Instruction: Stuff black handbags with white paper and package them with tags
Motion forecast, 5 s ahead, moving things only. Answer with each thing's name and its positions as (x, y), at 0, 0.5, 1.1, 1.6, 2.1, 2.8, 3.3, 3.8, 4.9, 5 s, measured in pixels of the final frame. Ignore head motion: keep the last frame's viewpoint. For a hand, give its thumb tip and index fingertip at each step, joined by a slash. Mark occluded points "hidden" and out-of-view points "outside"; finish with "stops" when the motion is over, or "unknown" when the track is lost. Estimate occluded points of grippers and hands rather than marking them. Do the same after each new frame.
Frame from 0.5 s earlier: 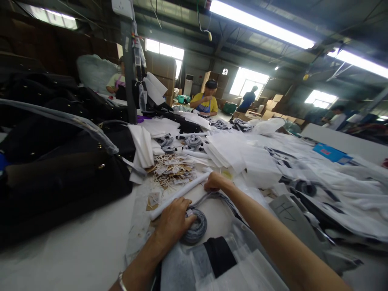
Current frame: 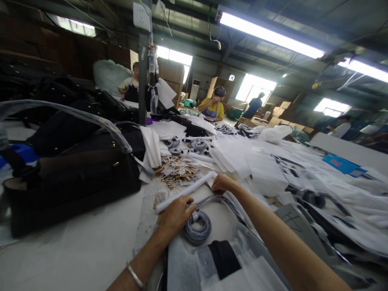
coiled strap in plastic wrap: (198, 227) (198, 227) (197, 224) (196, 223) (193, 218) (194, 220) (190, 221) (188, 222) (195, 229) (194, 228)
brown hang tag: hidden hidden (230, 174) (225, 206) (206, 233) (196, 215) (199, 223) (197, 220) hidden hidden
left hand: (194, 205)/(195, 201) (194, 205)/(195, 203) (191, 216)/(194, 209) (190, 216)/(195, 210) (187, 212)/(193, 202) (188, 209)/(194, 203) (189, 195)/(188, 209) (191, 202)/(188, 206) (194, 214)/(194, 207) (194, 213)/(194, 203)
right hand: (215, 190)/(213, 189) (211, 191)/(209, 189) (222, 174)/(223, 176) (215, 205)/(214, 204) (204, 230)/(199, 233) (196, 206)/(193, 208) (199, 208)/(188, 203) (200, 215)/(188, 209) (195, 209)/(199, 207) (196, 208)/(203, 207)

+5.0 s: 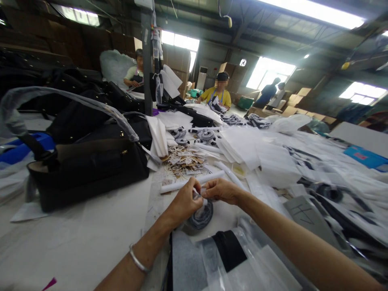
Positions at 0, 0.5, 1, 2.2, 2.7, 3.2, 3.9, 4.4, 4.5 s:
coiled strap in plastic wrap: (200, 213) (206, 213) (203, 215) (200, 204) (199, 203) (198, 206) (195, 208) stops
left hand: (200, 199)/(200, 190) (202, 202)/(202, 195) (201, 198)/(202, 198) (206, 194)/(197, 189) (202, 193)/(195, 189) (200, 194)/(195, 190) (198, 194)/(194, 188) (199, 192)/(196, 187) (200, 193)/(196, 184)
right hand: (202, 195)/(209, 194) (208, 195)/(204, 197) (211, 199)/(205, 200) (369, 255)/(367, 258) outside/(386, 283) unknown

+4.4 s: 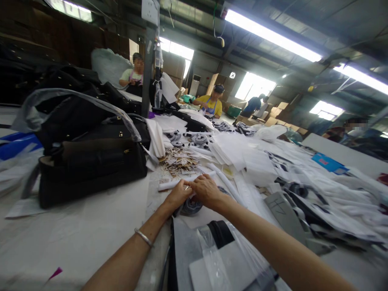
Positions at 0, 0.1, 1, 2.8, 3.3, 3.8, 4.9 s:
flat black handbag wrapped in white paper: (218, 247) (218, 247) (218, 260) hidden hidden hidden hidden
black handbag with gold clasp: (94, 168) (94, 168) (94, 168) (94, 168) (100, 164) (129, 211) (220, 232)
left hand: (195, 188)/(191, 185) (195, 189)/(191, 182) (195, 191)/(192, 188) (174, 182)/(172, 179) (66, 160)/(57, 155) (100, 213)/(106, 194) (198, 276)/(204, 219)
right hand: (192, 200)/(188, 187) (193, 203)/(191, 188) (256, 270)/(238, 288) unknown

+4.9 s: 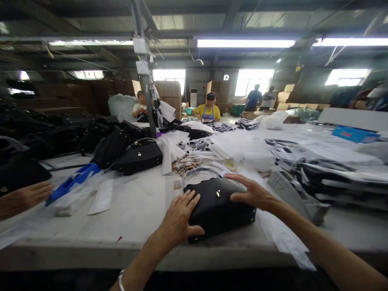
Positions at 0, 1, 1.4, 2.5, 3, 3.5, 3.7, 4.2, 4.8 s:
black handbag with gold clasp: (219, 207) (211, 208) (211, 205) (211, 202) (212, 203) (213, 204) (204, 209) (213, 210) (213, 210)
white paper sheet: hidden hidden hidden hidden (222, 145) (216, 137) (209, 191) (213, 198) (211, 199)
left hand: (202, 231)/(201, 195) (201, 219)/(212, 206) (207, 224)/(217, 212) (217, 218)/(220, 203) unknown
right hand: (230, 196)/(225, 177) (224, 216)/(213, 206) (235, 214)/(218, 206) (218, 196)/(211, 192) (220, 149)/(223, 145) (222, 152)/(220, 154) (220, 201)/(214, 202) (218, 235)/(205, 211) (215, 202)/(208, 204)

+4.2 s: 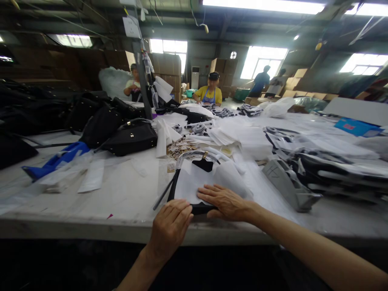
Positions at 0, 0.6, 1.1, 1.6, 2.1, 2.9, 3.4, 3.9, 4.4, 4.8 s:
white paper sheet: (206, 183) (203, 183) (207, 184) (205, 186) (205, 188) (205, 189) (205, 189) (206, 193) (203, 192) (203, 192)
left hand: (191, 210)/(197, 203) (193, 205)/(193, 210) (202, 178)/(204, 178) (199, 180)/(201, 177) (199, 178)/(197, 173) (201, 174)/(195, 177) (200, 174)/(196, 176) (188, 174)/(191, 171) (187, 175)/(191, 172) (203, 182)/(205, 182)
right hand: (207, 217)/(196, 195) (207, 187)/(200, 188) (208, 200)/(199, 187) (197, 173)/(194, 173) (206, 177)/(207, 179) (207, 172)/(211, 180) (210, 173)/(216, 160) (217, 179)/(211, 175) (208, 186)/(208, 178) (207, 190)/(204, 181)

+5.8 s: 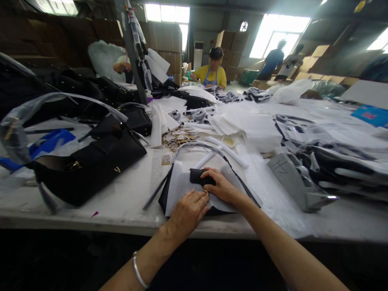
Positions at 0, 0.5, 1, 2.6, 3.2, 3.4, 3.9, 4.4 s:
white paper roll: hidden hidden hidden hidden (221, 118) (219, 127) (210, 141) (210, 141)
left hand: (208, 205)/(212, 198) (211, 213)/(213, 200) (209, 213)/(213, 201) unknown
right hand: (207, 187)/(201, 178) (208, 188)/(202, 189) (206, 193)/(206, 198) (208, 186)/(205, 171) stops

